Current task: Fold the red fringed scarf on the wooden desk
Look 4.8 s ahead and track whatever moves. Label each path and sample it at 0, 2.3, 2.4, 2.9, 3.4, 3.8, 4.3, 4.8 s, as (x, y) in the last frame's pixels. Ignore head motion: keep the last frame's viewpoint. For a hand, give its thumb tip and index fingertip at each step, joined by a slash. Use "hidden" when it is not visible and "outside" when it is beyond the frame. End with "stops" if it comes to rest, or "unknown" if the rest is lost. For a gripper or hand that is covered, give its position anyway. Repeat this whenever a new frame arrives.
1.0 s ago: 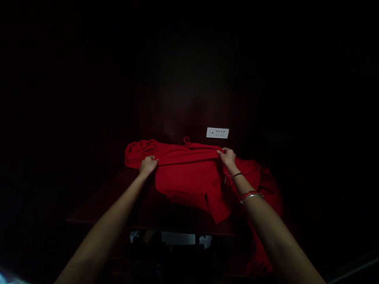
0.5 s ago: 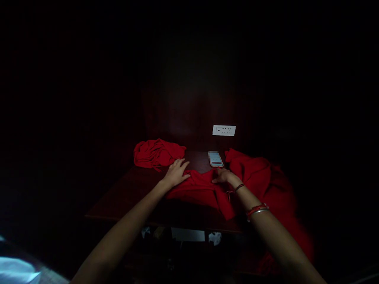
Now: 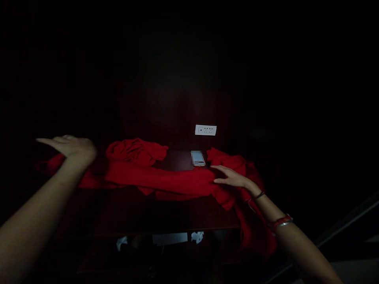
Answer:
red fringed scarf: (139, 177) (146, 179) (147, 180) (145, 180) (152, 182) (147, 179) (144, 178) (137, 178)
right hand: (214, 181)/(209, 167) (192, 166)/(191, 166) (189, 170)/(188, 170) (193, 169)/(191, 170) (202, 164)/(198, 163) (194, 166)/(190, 163) (187, 170)/(184, 165) (193, 169)/(191, 160)

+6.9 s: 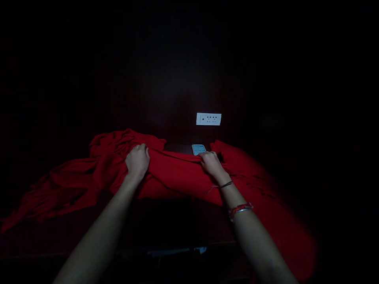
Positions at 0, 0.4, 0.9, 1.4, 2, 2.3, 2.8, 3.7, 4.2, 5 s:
red fringed scarf: (148, 175) (135, 177) (133, 177) (134, 177) (133, 178) (132, 178) (133, 178) (132, 178) (128, 178) (135, 179)
left hand: (149, 150)/(148, 148) (179, 170)/(182, 162) (175, 160)/(174, 161) (178, 167)/(179, 162) (179, 166)/(177, 168) (176, 164)/(174, 166) (179, 164)/(179, 166) (180, 166)/(179, 167) (165, 154)/(166, 154) (182, 171)/(183, 169)
right hand: (202, 160)/(198, 159) (192, 158)/(191, 158) (194, 163)/(193, 164) (202, 162)/(195, 160) (182, 172)/(183, 167) (192, 162)/(193, 163) (183, 168)/(182, 162) (186, 166)/(186, 164) (209, 154)/(207, 155) (226, 178)/(221, 172)

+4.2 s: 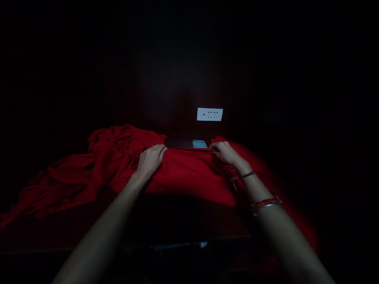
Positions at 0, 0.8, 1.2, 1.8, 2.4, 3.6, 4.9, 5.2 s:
left hand: (165, 149)/(166, 149) (183, 167)/(184, 165) (177, 170)/(183, 165) (154, 150)/(156, 147) (163, 148)/(164, 148) (160, 152)/(159, 153) (161, 149)/(160, 149) (158, 148)/(158, 148)
right hand: (210, 150)/(208, 151) (227, 174)/(222, 168) (220, 181)/(216, 180) (224, 161)/(224, 161) (213, 169)/(209, 161) (205, 175)/(204, 170) (218, 166)/(214, 166) (216, 170)/(214, 169)

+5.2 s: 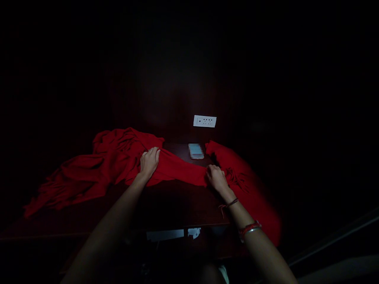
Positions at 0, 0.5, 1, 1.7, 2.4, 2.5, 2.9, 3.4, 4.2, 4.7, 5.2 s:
red fringed scarf: (131, 168) (140, 167) (159, 150) (140, 173) (139, 172) (142, 172) (141, 170) (144, 176) (150, 178) (144, 175) (138, 174)
left hand: (159, 151)/(158, 150) (179, 163)/(180, 154) (159, 117)/(159, 124) (175, 191)/(177, 171) (165, 193)/(171, 174) (163, 193)/(169, 173) (173, 185)/(181, 178) (188, 193)/(195, 197) (206, 196)/(205, 204) (188, 180)/(186, 171) (171, 172)/(171, 164)
right hand: (208, 171)/(207, 170) (211, 137)/(209, 139) (239, 136)/(233, 138) (208, 188)/(206, 185) (218, 166)/(216, 166) (231, 149)/(227, 147) (225, 150)/(220, 147) (225, 141)/(220, 139) (239, 127)/(234, 127) (220, 203)/(218, 197) (238, 167)/(236, 169)

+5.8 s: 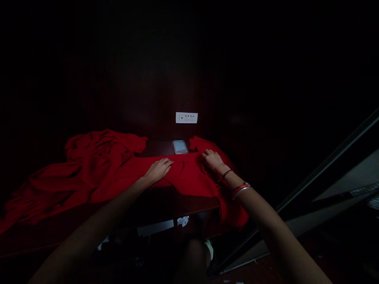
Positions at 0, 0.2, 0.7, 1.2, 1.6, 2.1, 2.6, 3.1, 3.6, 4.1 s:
left hand: (170, 167)/(173, 165) (161, 163)/(163, 164) (158, 167)/(161, 163) (177, 191)/(181, 184) (193, 183)/(197, 179) (196, 178)/(200, 176) (195, 177)/(196, 177) (200, 175)/(202, 175) (194, 171)/(198, 170) (195, 172)/(196, 171)
right hand: (206, 159)/(203, 156) (204, 152)/(202, 153) (210, 188)/(208, 190) (209, 195)/(207, 194) (209, 176)/(207, 176) (209, 180)/(208, 175) (204, 185)/(202, 180) (210, 175)/(212, 175) (214, 168)/(217, 169) (214, 167)/(213, 169)

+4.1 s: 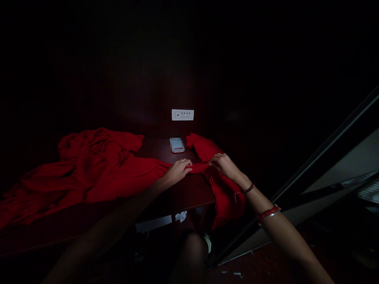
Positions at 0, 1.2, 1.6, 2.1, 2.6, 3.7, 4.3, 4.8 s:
red fringed scarf: (121, 177) (122, 179) (122, 175) (121, 180) (121, 176) (136, 168) (139, 163) (134, 170)
left hand: (192, 168)/(192, 168) (191, 160)/(193, 157) (159, 155)/(162, 154) (163, 193)/(171, 191) (157, 178)/(167, 178) (141, 151)/(143, 153) (151, 154)/(152, 154) (149, 190)/(156, 193)
right hand: (210, 164)/(209, 165) (217, 157)/(218, 159) (221, 154)/(222, 156) (226, 154)/(226, 156) (229, 149)/(228, 151) (230, 138)/(228, 139) (229, 139)/(225, 139) (236, 172)/(232, 173)

